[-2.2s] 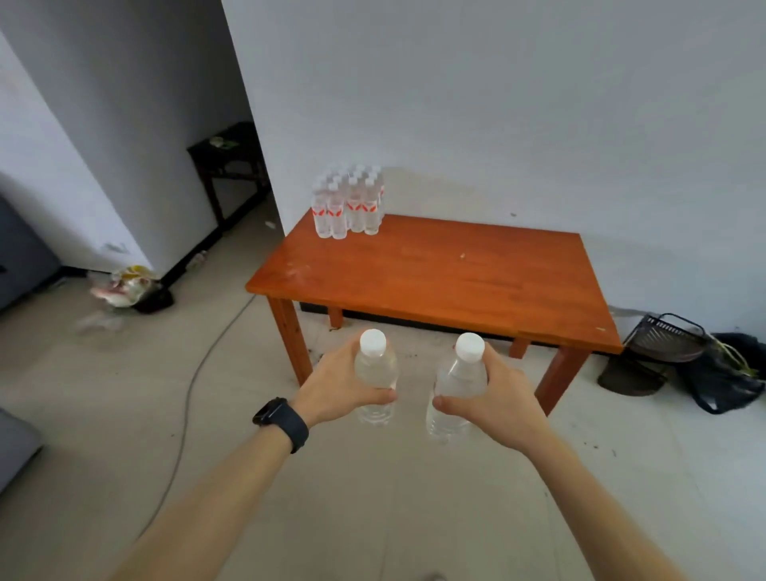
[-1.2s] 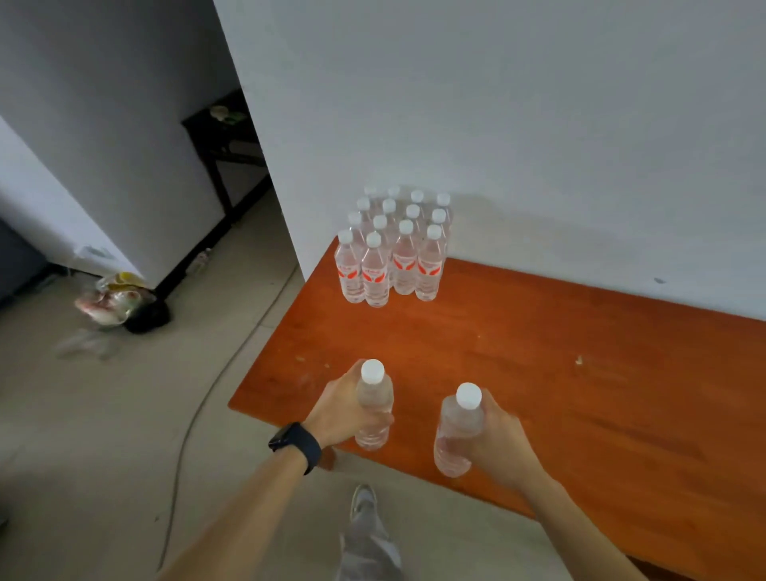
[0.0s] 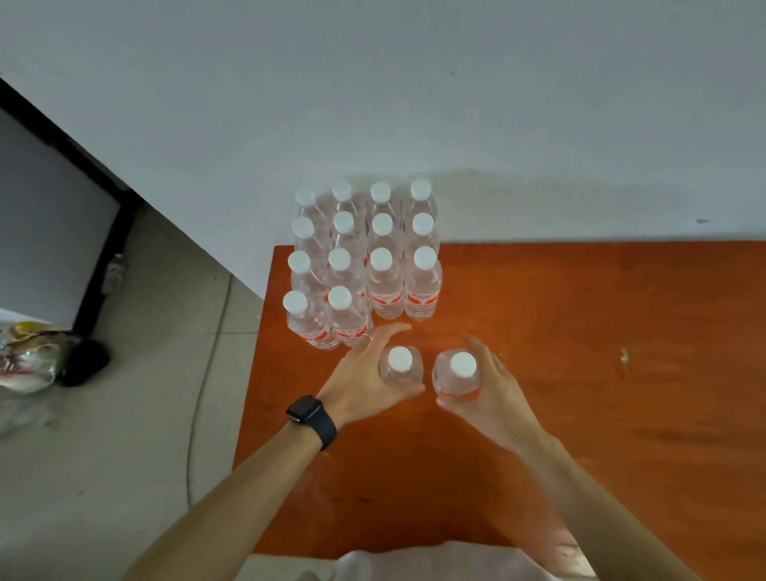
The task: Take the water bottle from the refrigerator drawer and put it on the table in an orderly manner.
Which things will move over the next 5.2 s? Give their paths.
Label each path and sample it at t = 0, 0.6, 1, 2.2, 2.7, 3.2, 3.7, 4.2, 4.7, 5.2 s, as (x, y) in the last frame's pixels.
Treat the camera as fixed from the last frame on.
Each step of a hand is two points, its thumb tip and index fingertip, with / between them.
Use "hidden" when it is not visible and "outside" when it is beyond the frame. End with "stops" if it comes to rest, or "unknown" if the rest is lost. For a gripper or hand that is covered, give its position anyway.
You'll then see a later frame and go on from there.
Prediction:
clear water bottle with white cap: (401, 367) (400, 343) (389, 319) (380, 324) hidden hidden hidden hidden hidden hidden
clear water bottle with white cap: (456, 374) (444, 354) (427, 318) hidden hidden hidden hidden hidden hidden hidden
left hand: (427, 386)/(411, 327) (409, 337)/(402, 308) (403, 309)/(396, 276) (515, 329)/(523, 298) outside unknown
right hand: (438, 402)/(461, 335) (426, 374)/(451, 333) (407, 334)/(438, 295) (590, 400)/(601, 354) unknown

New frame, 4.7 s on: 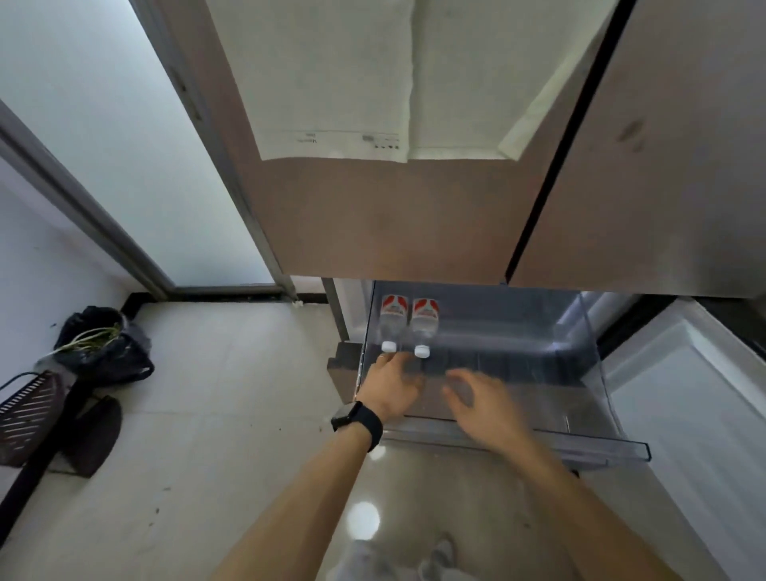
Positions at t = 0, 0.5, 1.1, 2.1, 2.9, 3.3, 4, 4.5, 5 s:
clear water bottle with white cap: (391, 321) (391, 321) (412, 340) (434, 358) (444, 359) (430, 357) outside hidden hidden
clear water bottle with white cap: (424, 325) (424, 325) (445, 344) (497, 364) (481, 369) (485, 368) outside hidden hidden
left hand: (421, 375)/(412, 353) (403, 341)/(383, 332) (416, 326)/(427, 363) (443, 340)/(421, 330) (460, 388)/(450, 337) (449, 380)/(434, 339) outside unknown
right hand: (445, 390)/(447, 375) (429, 349)/(424, 346) (437, 343)/(437, 365) (508, 343)/(524, 338) (460, 392)/(473, 347) (468, 388)/(483, 346) outside unknown

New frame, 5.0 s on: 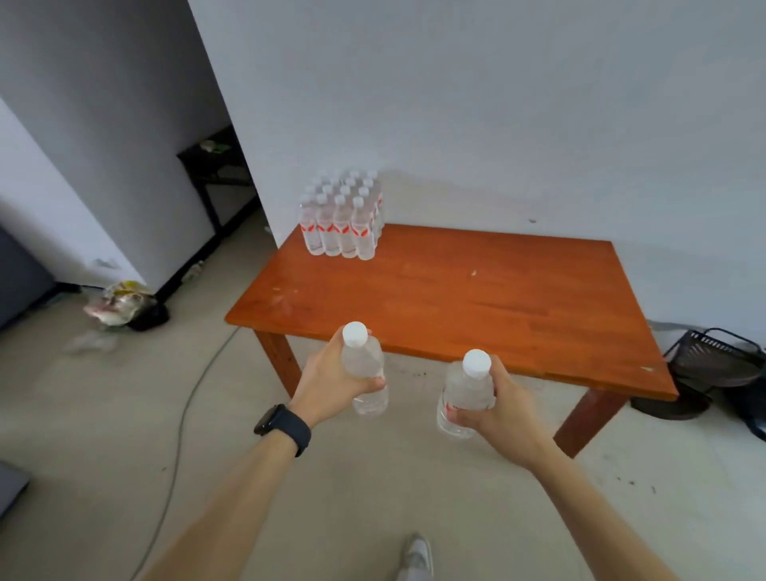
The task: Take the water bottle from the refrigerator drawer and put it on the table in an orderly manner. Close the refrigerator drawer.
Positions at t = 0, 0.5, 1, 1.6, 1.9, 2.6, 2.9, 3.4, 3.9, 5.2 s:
clear water bottle with white cap: (364, 369) (314, 282) (286, 249) (301, 232) (297, 233) (303, 242) (305, 242) (305, 241) (305, 240) hidden
clear water bottle with white cap: (466, 394) (374, 284) (314, 248) (314, 225) (319, 232) (322, 243) (322, 240) (323, 238) (323, 237) hidden
left hand: (387, 377)/(370, 334) (328, 281)/(315, 260) (293, 250)/(287, 236) (305, 236)/(304, 223) (304, 238)/(297, 220) (304, 245)/(301, 236) (307, 244)/(303, 237) (308, 242)/(303, 235) (297, 254)/(298, 254) outside
right hand: (448, 412)/(466, 371) (370, 296)/(378, 276) (309, 255)/(324, 243) (306, 235)/(324, 220) (309, 243)/(333, 231) (312, 252)/(331, 243) (313, 249)/(331, 240) (314, 248)/(329, 239) (322, 251)/(334, 250) outside

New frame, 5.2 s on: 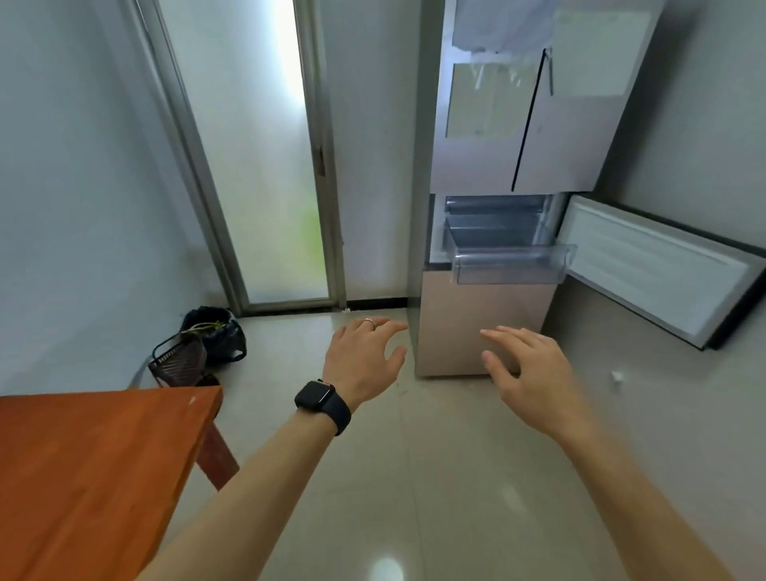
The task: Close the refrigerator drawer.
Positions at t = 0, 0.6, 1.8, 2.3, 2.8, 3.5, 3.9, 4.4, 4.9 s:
clear plastic refrigerator drawer: (503, 248) (503, 248) (517, 225) (515, 211) (511, 209) (509, 206) (527, 198) stops
refrigerator compartment door with white lining: (658, 270) (658, 270) (658, 270) (658, 270) (658, 270) (658, 270) (658, 270) (647, 279) (663, 296)
left hand: (403, 343)/(405, 320) (474, 225)/(478, 213) (500, 178)/(515, 165) (495, 174)/(508, 158) (499, 184)/(513, 169) (498, 185)/(511, 169) (497, 186)/(512, 168) (539, 175)/(549, 152) (539, 175)/(545, 151)
right hand: (487, 356)/(483, 333) (528, 247)/(530, 237) (509, 242)/(537, 242) (505, 235)/(532, 232) (495, 220)/(521, 219) (486, 216)/(509, 214) (523, 225)/(524, 223) (624, 191)/(628, 191) (628, 214)/(655, 213)

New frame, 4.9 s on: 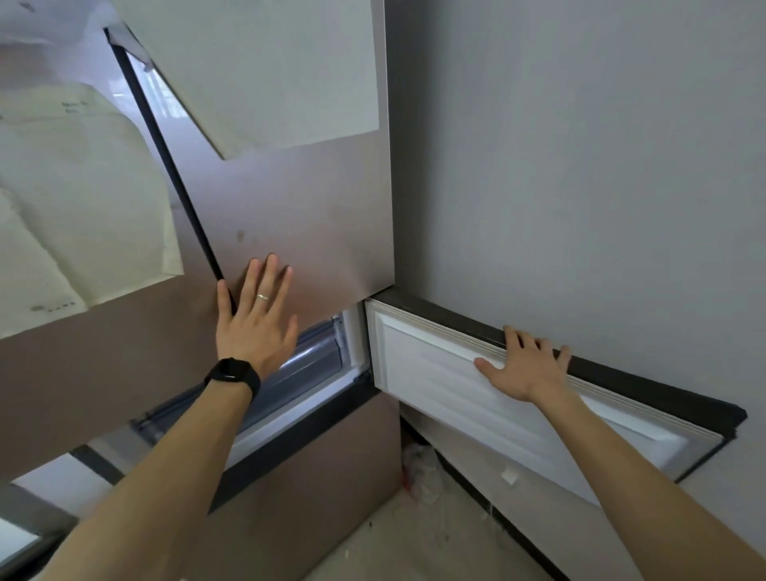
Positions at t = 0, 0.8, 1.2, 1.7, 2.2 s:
refrigerator compartment door with white lining: (539, 401) (353, 503) (271, 465) (268, 407) (268, 401)
left hand: (291, 317)/(281, 267) (212, 382)/(198, 329) (79, 401)/(35, 340) (84, 392)/(36, 339) (80, 394)/(36, 339)
right hand: (477, 354)/(507, 325) (327, 445)/(373, 385) (240, 428)/(293, 379) (212, 420)/(254, 372) (224, 411)/(238, 368)

